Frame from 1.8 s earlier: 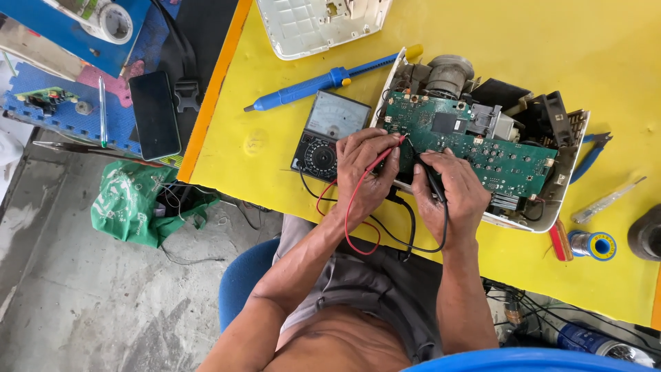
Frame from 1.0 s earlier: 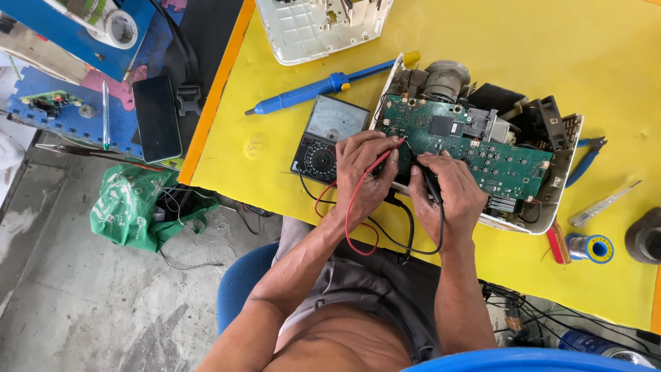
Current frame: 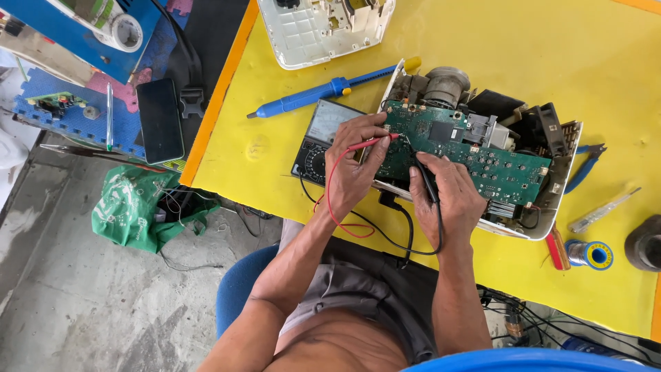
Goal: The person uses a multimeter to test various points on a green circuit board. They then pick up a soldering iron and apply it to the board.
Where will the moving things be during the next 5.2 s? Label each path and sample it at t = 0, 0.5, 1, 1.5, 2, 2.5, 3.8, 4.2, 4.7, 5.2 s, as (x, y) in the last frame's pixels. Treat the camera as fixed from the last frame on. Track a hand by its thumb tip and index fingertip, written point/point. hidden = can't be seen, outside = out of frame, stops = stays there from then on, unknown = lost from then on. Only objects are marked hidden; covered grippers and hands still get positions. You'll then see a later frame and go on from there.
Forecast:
red multimeter probe: (376, 142) (376, 143) (375, 143) (374, 143) (375, 144) (377, 145) (393, 201) (365, 160) (333, 121) (327, 111)
black multimeter probe: (424, 176) (424, 176) (421, 174) (418, 174) (419, 175) (421, 175) (434, 225) (401, 171) (353, 133) (352, 136)
blue spool of solder wire: (590, 254) (590, 254) (590, 254) (590, 254) (590, 254) (590, 254) (590, 254) (590, 254) outside (554, 190)
left hand: (388, 137)/(389, 132) (389, 137)/(390, 135) (387, 138)/(388, 135) (385, 137)/(386, 134) (386, 138)/(386, 135) (387, 140)/(388, 137) (414, 188)/(429, 173) (385, 152)/(393, 135) (343, 122)/(349, 102) (337, 135)/(366, 93)
right hand: (413, 168)/(419, 160) (412, 167)/(418, 158) (410, 167)/(415, 158) (410, 167)/(413, 160) (410, 167)/(414, 160) (411, 167)/(415, 158) (421, 207)/(425, 193) (591, 246)/(629, 244) (650, 228)/outside (572, 209)/(588, 184)

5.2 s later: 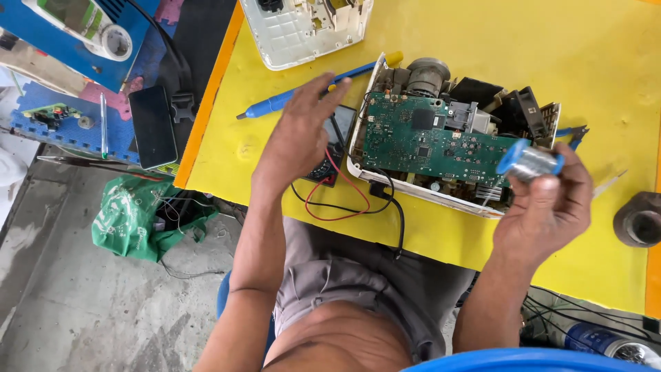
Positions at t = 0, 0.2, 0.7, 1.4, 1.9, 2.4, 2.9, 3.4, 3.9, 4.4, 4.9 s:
blue spool of solder wire: (531, 163) (475, 162) (384, 122) (393, 156) (414, 175) (415, 197) (369, 175) (349, 132) hidden hidden hidden
orange soldering iron: outside outside outside (612, 201) (557, 176) (470, 176) (461, 161) (466, 175) (458, 184) (455, 183) (449, 185)
left hand: (321, 126)/(345, 82) (417, 188)/(433, 123) (367, 104)/(383, 100) (400, 125)/(411, 129) (430, 165)/(427, 159) (426, 193)/(425, 191) (392, 162)/(399, 155) (367, 130)/(360, 133) (371, 132)/(365, 132) stops
right hand: (548, 180)/(563, 156) (495, 172)/(495, 147) outside/(640, 227) outside (602, 177)/(555, 180) (444, 185)/(461, 176) (442, 168)/(456, 156) (462, 174)/(468, 165) (450, 185)/(459, 173) (446, 185)/(453, 174) (436, 187)/(443, 176)

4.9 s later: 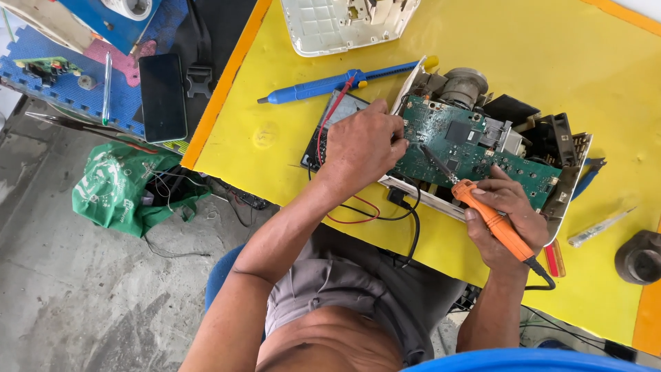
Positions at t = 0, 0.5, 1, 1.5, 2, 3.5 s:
right hand: (468, 207)/(478, 197) (477, 209)/(484, 200) (471, 206)/(479, 197) (469, 207)/(475, 195) (470, 209)/(478, 197) (460, 208)/(460, 196)

